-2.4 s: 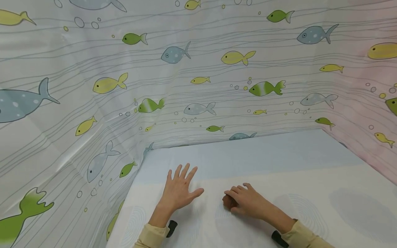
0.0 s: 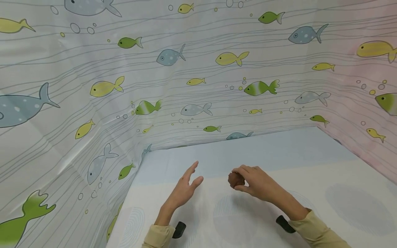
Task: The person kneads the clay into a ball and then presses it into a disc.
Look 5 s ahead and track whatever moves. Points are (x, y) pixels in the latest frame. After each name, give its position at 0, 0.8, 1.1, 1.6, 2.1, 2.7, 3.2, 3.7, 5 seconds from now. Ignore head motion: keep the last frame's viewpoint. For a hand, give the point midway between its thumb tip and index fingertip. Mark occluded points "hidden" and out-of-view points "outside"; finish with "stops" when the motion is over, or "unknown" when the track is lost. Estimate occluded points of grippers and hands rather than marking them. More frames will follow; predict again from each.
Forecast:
brown clay lump: (236, 180) (233, 179) (230, 179) (227, 177) (220, 178) (213, 183) (212, 181) hidden (224, 173)
left hand: (196, 170) (202, 168) (206, 168) (207, 166) (207, 163) (206, 162) (205, 161) (205, 158) (215, 163)
right hand: (231, 183) (227, 182) (224, 181) (221, 180) (215, 180) (210, 186) (207, 184) (206, 175) (220, 148)

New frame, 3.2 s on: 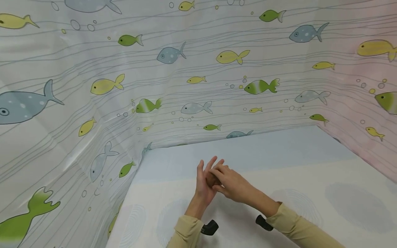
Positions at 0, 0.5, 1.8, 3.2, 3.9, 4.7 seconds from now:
brown clay lump: (213, 179) hidden (224, 172) (219, 171) (221, 173) (228, 170)
left hand: (206, 159) (206, 156) (216, 161) (208, 148) (214, 157) (218, 159)
right hand: (207, 182) (207, 173) (221, 146) (218, 156) (219, 151) (225, 145)

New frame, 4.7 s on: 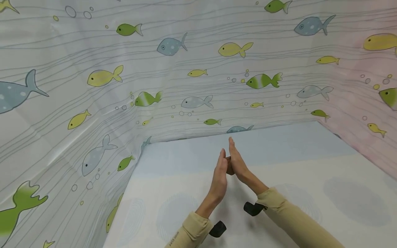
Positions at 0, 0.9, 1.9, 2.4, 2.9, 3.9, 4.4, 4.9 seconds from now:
brown clay lump: (230, 165) (222, 168) (218, 170) (220, 172) (223, 172) (229, 172) (226, 171) (222, 173)
left hand: (220, 154) (213, 146) (210, 145) (212, 150) (216, 153) (221, 159) (218, 150) (216, 142)
right hand: (227, 140) (215, 151) (218, 155) (220, 156) (223, 152) unknown

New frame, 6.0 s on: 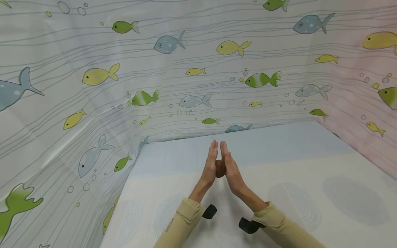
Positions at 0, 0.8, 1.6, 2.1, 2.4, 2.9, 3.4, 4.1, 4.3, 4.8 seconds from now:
left hand: (211, 145) (217, 155) (217, 155) (215, 148) (214, 143) (213, 143) (210, 147) (215, 153) (220, 155) (221, 155)
right hand: (221, 148) (223, 144) (224, 145) (215, 157) (215, 168) (216, 157) (218, 155) (224, 146) (228, 143) (229, 143)

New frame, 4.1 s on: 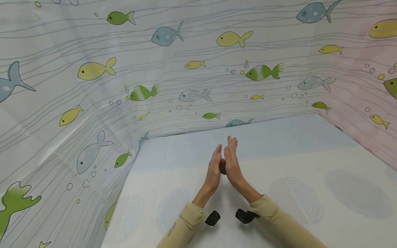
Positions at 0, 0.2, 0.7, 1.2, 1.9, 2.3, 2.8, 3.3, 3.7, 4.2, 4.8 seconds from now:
left hand: (216, 149) (221, 151) (222, 151) (219, 146) (209, 137) (211, 146) (214, 150) (218, 153) (221, 152) (219, 149) (215, 143)
right hand: (225, 142) (229, 139) (230, 139) (221, 146) (216, 156) (219, 150) (221, 144) (226, 142) (228, 144) (224, 147) (215, 159)

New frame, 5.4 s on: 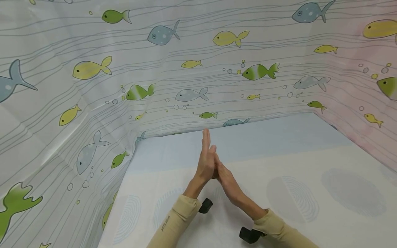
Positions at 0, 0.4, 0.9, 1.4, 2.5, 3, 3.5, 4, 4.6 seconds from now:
brown clay lump: (215, 172) (215, 169) (219, 169) (224, 167) hidden (216, 173) (213, 173) (216, 172) (219, 170)
left hand: (206, 137) (206, 139) (212, 148) (218, 154) (219, 147) (211, 144) (206, 144) (208, 150) (212, 155)
right hand: (212, 158) (210, 161) (220, 149) (227, 137) (220, 150) (211, 165) (214, 160) (216, 153) (220, 142)

